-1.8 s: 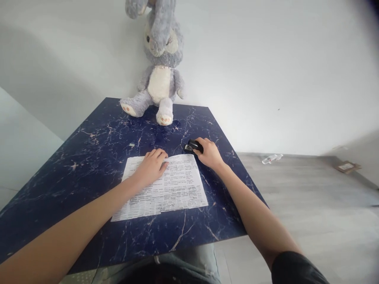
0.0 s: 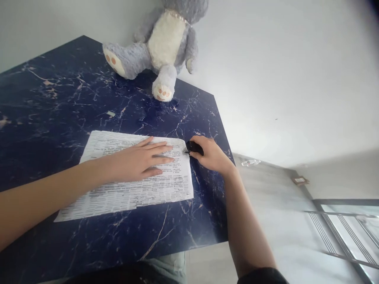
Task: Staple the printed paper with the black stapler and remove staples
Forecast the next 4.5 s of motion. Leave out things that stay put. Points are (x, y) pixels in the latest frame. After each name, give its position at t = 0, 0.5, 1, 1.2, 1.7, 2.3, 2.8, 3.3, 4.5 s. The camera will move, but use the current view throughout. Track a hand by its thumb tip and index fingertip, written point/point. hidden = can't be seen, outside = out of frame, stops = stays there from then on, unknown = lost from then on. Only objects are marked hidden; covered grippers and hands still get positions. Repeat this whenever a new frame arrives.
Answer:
black stapler: (195, 148) (188, 150) (192, 150) (194, 149) (185, 146) (163, 162) (158, 150) (172, 143) (165, 158)
left hand: (161, 171)/(174, 162) (161, 174)/(175, 165) (160, 174)/(174, 165) (161, 175)/(174, 166) (152, 134)/(160, 137) (145, 119)/(157, 134) (139, 114)/(153, 128) (131, 110)/(137, 119) (130, 126)/(142, 122)
right hand: (195, 153)/(192, 149) (185, 141)/(185, 148) (183, 151)/(184, 147) (191, 155)/(192, 152) (180, 144)/(186, 141) (177, 174)/(164, 157) (171, 156)/(150, 143) (171, 152)/(165, 139) (199, 132)/(198, 133)

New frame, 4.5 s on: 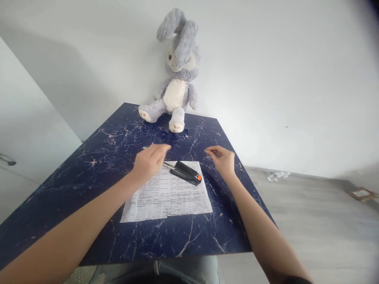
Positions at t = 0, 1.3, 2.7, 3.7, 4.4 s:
black stapler: (187, 173) (184, 170) (184, 171) (184, 170) (176, 174)
small strip of staples: (206, 151) (215, 152) stops
left hand: (163, 154)/(170, 151) (172, 167)/(172, 167) (173, 168)/(174, 168) (164, 167)/(166, 165) (158, 150)/(158, 153)
right hand: (208, 151)/(208, 152) (182, 177)/(179, 163) (184, 177)/(179, 163) (185, 175)/(179, 163) (176, 181)/(171, 167)

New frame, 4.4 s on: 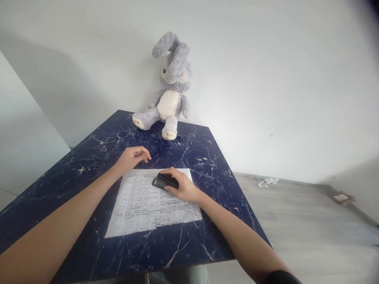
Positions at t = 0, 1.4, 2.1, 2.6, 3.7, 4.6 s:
black stapler: (166, 182) (190, 182) (169, 173) (134, 182) (198, 163) (203, 171)
printed paper: (155, 200) (176, 193) (155, 190) (117, 207) (163, 193) (159, 189)
left hand: (151, 158)/(150, 160) (127, 143)/(130, 149) (105, 135)/(107, 140) (113, 135)/(112, 142) (162, 170)/(166, 172) (158, 168)/(165, 165)
right hand: (167, 188)/(162, 174) (191, 173)/(187, 164) (163, 163)/(162, 154) (134, 171)/(132, 160) (198, 166)/(196, 160) (202, 176)/(197, 171)

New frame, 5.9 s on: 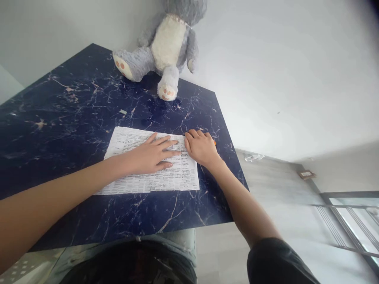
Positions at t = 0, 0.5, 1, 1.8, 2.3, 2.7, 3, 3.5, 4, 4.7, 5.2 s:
black stapler: (200, 144) (205, 139) (173, 149) (173, 150) (180, 134) (174, 146) stops
left hand: (171, 165)/(180, 156) (171, 165)/(181, 154) (153, 120)/(162, 128) (151, 119)/(159, 126) (152, 121)/(156, 124) (160, 143)/(170, 138) (165, 156)/(176, 151) (167, 156)/(174, 153) (127, 115)/(135, 106) (126, 119)/(131, 122) (134, 115)/(137, 120)
right hand: (186, 140)/(184, 137) (203, 143)/(203, 139) (172, 154)/(167, 143) (179, 154)/(168, 143) (187, 141)/(179, 133) (175, 149)/(176, 136) (174, 153)/(176, 146) (178, 149)/(174, 148) (209, 129)/(208, 132) (200, 130)/(200, 135) (195, 133)/(196, 138)

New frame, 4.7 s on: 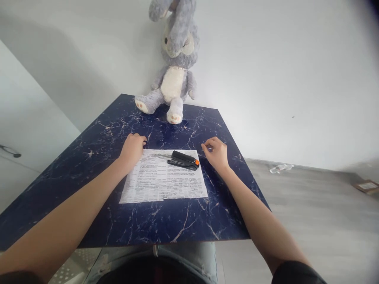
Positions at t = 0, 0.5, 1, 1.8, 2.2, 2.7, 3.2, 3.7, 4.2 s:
black stapler: (184, 161) (184, 161) (184, 161) (184, 160) (184, 160) (184, 160) (183, 160) (177, 167) (196, 170)
left hand: (144, 142)/(148, 144) (150, 138)/(152, 142) (160, 145)/(164, 145) (170, 161)/(170, 157) (169, 161)/(169, 156) (170, 160)/(170, 155) (162, 158)/(164, 152) (170, 175)/(173, 163) (153, 136)/(159, 142)
right hand: (204, 144)/(205, 148) (200, 147)/(201, 152) (198, 149)/(200, 153) (196, 152)/(198, 157) (196, 153)/(198, 157) (195, 153)/(196, 157) (192, 154)/(191, 153) (176, 174)/(175, 164) (201, 176)/(197, 168)

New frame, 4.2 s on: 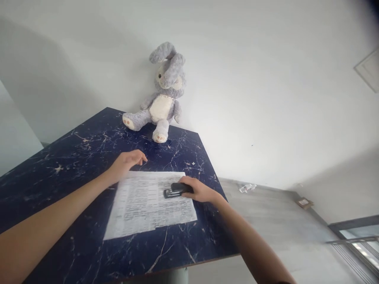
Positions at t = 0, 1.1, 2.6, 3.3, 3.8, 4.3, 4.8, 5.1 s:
black stapler: (178, 190) (148, 191) (192, 186) (187, 185) (188, 187) (187, 187) (193, 185) (190, 184)
left hand: (141, 155)/(145, 162) (123, 145)/(116, 156) (153, 172)/(157, 167) (173, 206)/(180, 196) (175, 205)/(183, 192) (174, 205)/(183, 192) (174, 202)/(181, 190) (172, 202)/(176, 190)
right hand: (183, 196)/(180, 188) (138, 176)/(135, 163) (190, 187)/(190, 185) (185, 176)/(186, 183) (185, 176)/(184, 184) (184, 177)/(184, 185) (181, 179)/(184, 185) (192, 173)/(192, 182)

